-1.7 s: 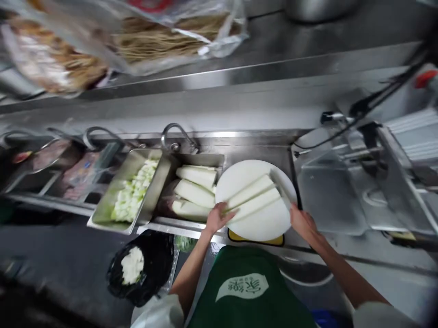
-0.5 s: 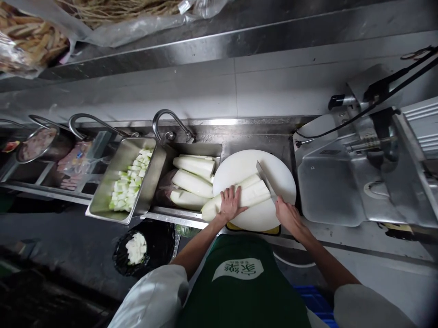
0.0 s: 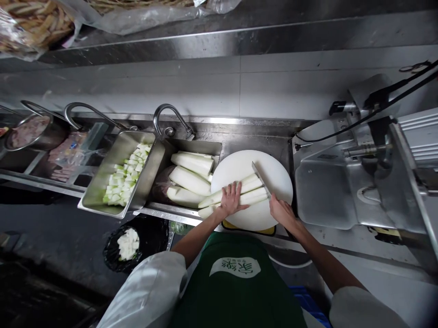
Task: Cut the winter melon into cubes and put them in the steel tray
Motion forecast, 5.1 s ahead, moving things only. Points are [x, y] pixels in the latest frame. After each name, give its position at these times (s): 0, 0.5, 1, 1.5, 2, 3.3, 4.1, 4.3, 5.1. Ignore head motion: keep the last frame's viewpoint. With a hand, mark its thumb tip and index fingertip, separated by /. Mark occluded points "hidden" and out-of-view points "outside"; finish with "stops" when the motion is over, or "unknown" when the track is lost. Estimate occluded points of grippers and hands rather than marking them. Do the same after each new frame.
steel cleaver with black handle: [262, 180] [261, 178] [260, 179] [264, 179] [257, 180] [251, 178] [253, 181] [251, 178] [251, 184]
left hand: [249, 206]/[241, 183] [242, 201]/[235, 183] [197, 199]/[207, 195] [201, 201]/[206, 197] [204, 199]/[206, 197] [204, 200]/[207, 198] [238, 210]/[230, 185] stops
right hand: [273, 203]/[272, 199] [270, 199]/[271, 196] [269, 200]/[270, 197] [272, 201]/[274, 198] [267, 199]/[267, 197] [261, 199]/[262, 197] [263, 210]/[268, 211] [261, 204]/[266, 205] [264, 213]/[270, 215]

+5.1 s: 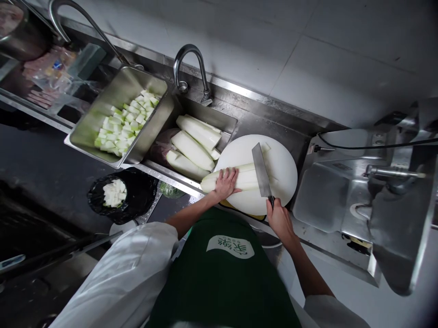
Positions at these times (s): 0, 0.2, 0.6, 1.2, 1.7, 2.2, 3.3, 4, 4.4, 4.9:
steel cleaver with black handle: [262, 171] [260, 173] [255, 165] [253, 169] [253, 164] [250, 170] [250, 168] [244, 170] [240, 168] [241, 172]
bunch of peeled winter melon strips: [235, 179] [234, 178] [231, 179] [230, 178] [231, 178] [229, 179] [231, 179] [230, 180] stops
left hand: [241, 190]/[239, 168] [241, 190]/[239, 168] [238, 187]/[235, 170] [236, 187]/[235, 172] [221, 194]/[226, 172] [215, 192]/[217, 175] [221, 190]/[218, 179] stops
right hand: [267, 202]/[271, 205] [265, 201]/[269, 204] [260, 191]/[264, 193] [258, 196]/[262, 199] [259, 192]/[263, 195] [255, 199]/[259, 203] [257, 196]/[261, 199] [255, 200]/[260, 203] [249, 193]/[253, 195] [252, 202]/[258, 204]

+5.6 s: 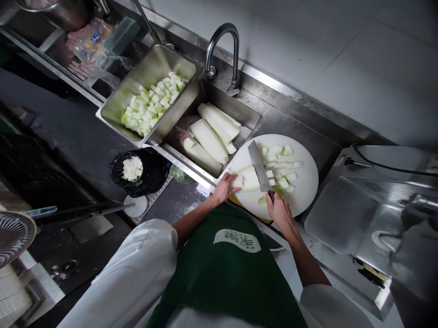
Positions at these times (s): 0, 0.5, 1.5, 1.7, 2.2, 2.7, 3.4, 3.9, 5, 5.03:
steel cleaver with black handle: [260, 168] [253, 175] [245, 174] [245, 170] [251, 168] [243, 173] [249, 167] [237, 173] [240, 166] [241, 165]
bunch of peeled winter melon strips: [245, 179] [241, 181] [236, 182] [237, 182] [241, 183] [238, 184] stops
left hand: [240, 189]/[237, 177] [240, 189]/[238, 177] [237, 189]/[236, 180] [237, 189]/[236, 180] [236, 188]/[235, 184] [238, 187]/[236, 185] [238, 188]/[235, 183] [234, 187]/[234, 187] [236, 183]/[233, 181] [236, 183]/[233, 181]
right hand: [267, 197]/[271, 200] [260, 204]/[265, 208] [251, 201]/[256, 205] [251, 196]/[255, 198] [258, 202]/[263, 205] [252, 201]/[257, 205] [255, 200]/[261, 203] [246, 205]/[252, 207] [249, 193]/[253, 196] [250, 193]/[254, 196]

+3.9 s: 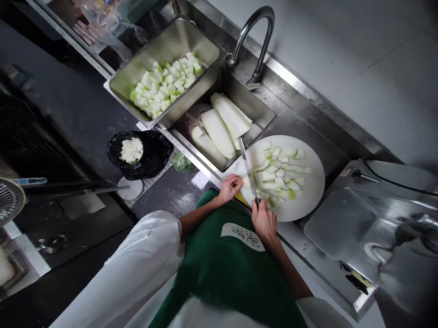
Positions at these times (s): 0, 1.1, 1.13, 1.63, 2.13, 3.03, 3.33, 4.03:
steel cleaver with black handle: [248, 169] [252, 163] [254, 162] [313, 182] [304, 191] [271, 228] [264, 209] [278, 208]
heap of winter melon cubes: [272, 185] [272, 185] [272, 185] [281, 183] [287, 184] [278, 189] [286, 195] [302, 196]
left hand: [244, 183]/[243, 183] [245, 180]/[242, 177] [245, 179]/[242, 177] [261, 196]/[263, 174] [258, 187]/[262, 176] [266, 201]/[271, 179] [271, 213]/[279, 195] [291, 215]/[295, 200]
right hand: [254, 203]/[259, 205] [258, 191]/[261, 194] [259, 191]/[262, 195] [301, 216]/[300, 218] [299, 227]/[301, 228] [252, 242]/[245, 245] [253, 217]/[246, 222] [263, 216]/[255, 221]

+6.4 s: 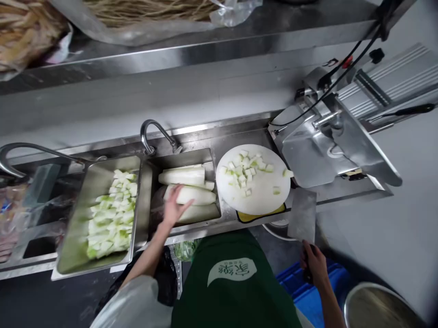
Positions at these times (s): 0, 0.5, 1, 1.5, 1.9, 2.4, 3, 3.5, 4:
steel cleaver with black handle: [302, 216] [289, 201] [255, 190] [258, 193] [264, 192] [163, 196] [216, 187] [311, 198] [286, 185]
heap of winter melon cubes: [244, 171] [247, 173] [246, 175] [251, 178] [257, 181] [153, 188] [118, 221] stops
left hand: [191, 200]/[184, 186] [246, 185]/[240, 171] [258, 191]/[250, 175] [263, 192]/[260, 180] [269, 191]/[267, 179] [165, 193]/[149, 186] [118, 222]/[120, 217] [242, 199]/[238, 184] [243, 160]/[235, 153]
right hand: [302, 240]/[305, 249] [291, 222]/[293, 231] [254, 208]/[256, 213] [254, 211]/[256, 216] [257, 212]/[259, 218] [171, 223]/[181, 224] [223, 215]/[230, 215] [312, 225]/[316, 225] [298, 207]/[298, 208]

